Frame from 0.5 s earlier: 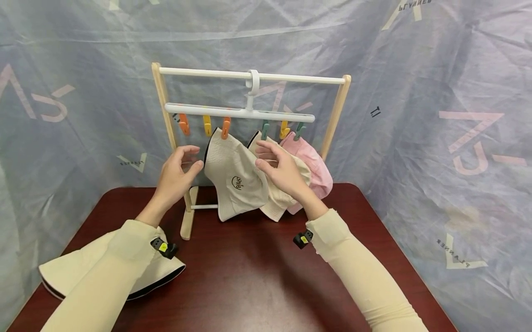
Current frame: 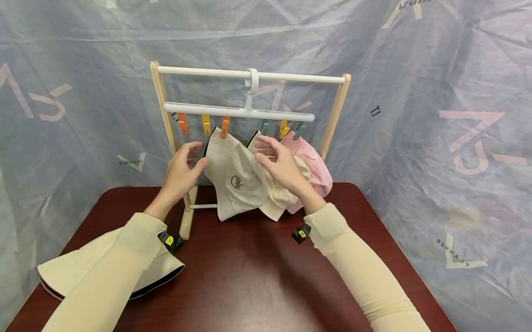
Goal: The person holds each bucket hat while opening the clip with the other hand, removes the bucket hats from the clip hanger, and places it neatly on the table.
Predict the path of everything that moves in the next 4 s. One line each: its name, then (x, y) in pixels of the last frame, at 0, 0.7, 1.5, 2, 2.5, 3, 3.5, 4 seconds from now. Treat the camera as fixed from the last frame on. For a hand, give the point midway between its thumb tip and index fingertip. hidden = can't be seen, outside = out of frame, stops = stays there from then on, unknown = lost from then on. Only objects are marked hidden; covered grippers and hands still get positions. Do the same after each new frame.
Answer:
right hand: (256, 146) (253, 143) (251, 139) (250, 138) (245, 135) (239, 130) (235, 126) (229, 122)

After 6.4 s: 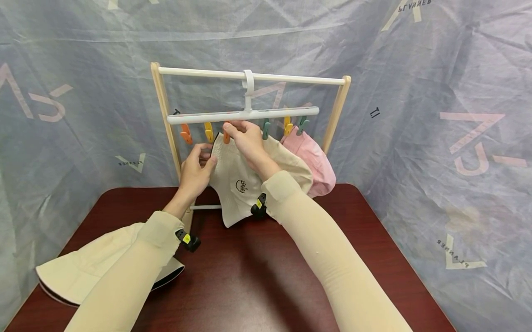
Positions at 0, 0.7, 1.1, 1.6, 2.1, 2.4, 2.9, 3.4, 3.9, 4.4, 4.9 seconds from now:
beige Smile bucket hat: (237, 182) (236, 184) (236, 185) (235, 186) (236, 186) (236, 187) (236, 188) (236, 188) (235, 191) stops
left hand: (215, 151) (215, 154) (215, 154) (216, 155) (216, 155) (217, 155) (217, 156) (217, 157) (218, 160) (217, 162) (215, 164)

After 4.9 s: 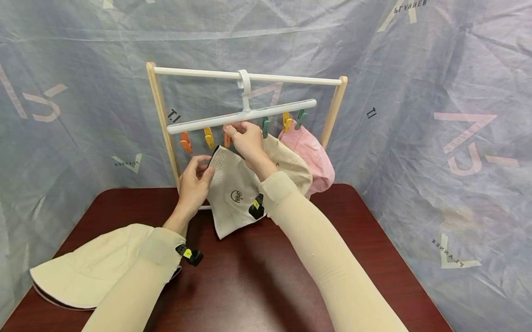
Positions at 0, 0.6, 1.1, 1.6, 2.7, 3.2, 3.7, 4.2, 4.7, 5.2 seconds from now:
left hand: (213, 162) (212, 164) (211, 167) (209, 168) (207, 168) stops

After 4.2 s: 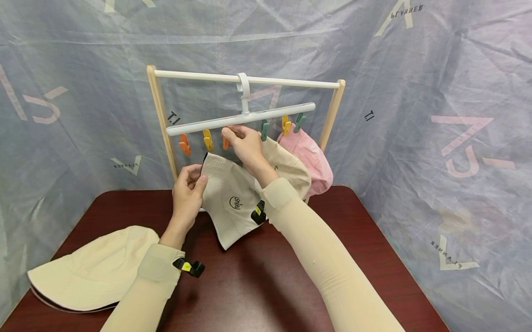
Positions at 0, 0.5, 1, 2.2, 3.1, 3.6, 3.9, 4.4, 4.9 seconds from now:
white clip hanger with colored clips: (243, 119) (243, 119) (242, 119) (242, 119) (235, 119) (223, 114) stops
left hand: (204, 171) (204, 172) (203, 171) (201, 171) (198, 173) (196, 173) (195, 173) (192, 175) (190, 176)
right hand: (223, 128) (223, 128) (223, 128) (223, 129) (224, 130) (232, 133) (238, 136) (254, 147) (267, 160)

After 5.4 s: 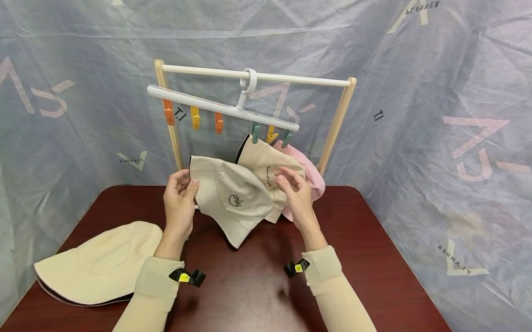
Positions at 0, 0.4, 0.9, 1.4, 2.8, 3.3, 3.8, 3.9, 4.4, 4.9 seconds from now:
left hand: (193, 175) (191, 177) (190, 179) (191, 180) (191, 179) (190, 179) (187, 178) (187, 178) (186, 179) (184, 182)
right hand: (280, 173) (281, 184) (278, 195) (272, 202) (260, 216) (260, 217) (263, 213) (264, 213) (267, 208) (269, 206)

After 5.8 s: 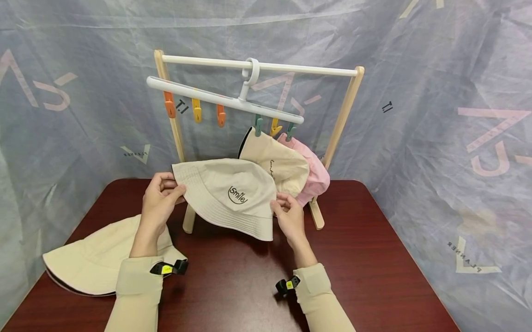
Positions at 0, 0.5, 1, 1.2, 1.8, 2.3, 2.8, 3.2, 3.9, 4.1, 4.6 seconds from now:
beige Smile bucket hat: (227, 196) (226, 199) (225, 203) (225, 204) (219, 212) (214, 219) (210, 226) (208, 232) (207, 239) stops
left hand: (181, 181) (177, 182) (174, 184) (174, 187) (166, 201) (159, 211) (153, 224) (149, 233) (151, 239) stops
right hand: (274, 199) (272, 199) (271, 200) (270, 200) (263, 204) (259, 208) (254, 212) (250, 213) (246, 215) stops

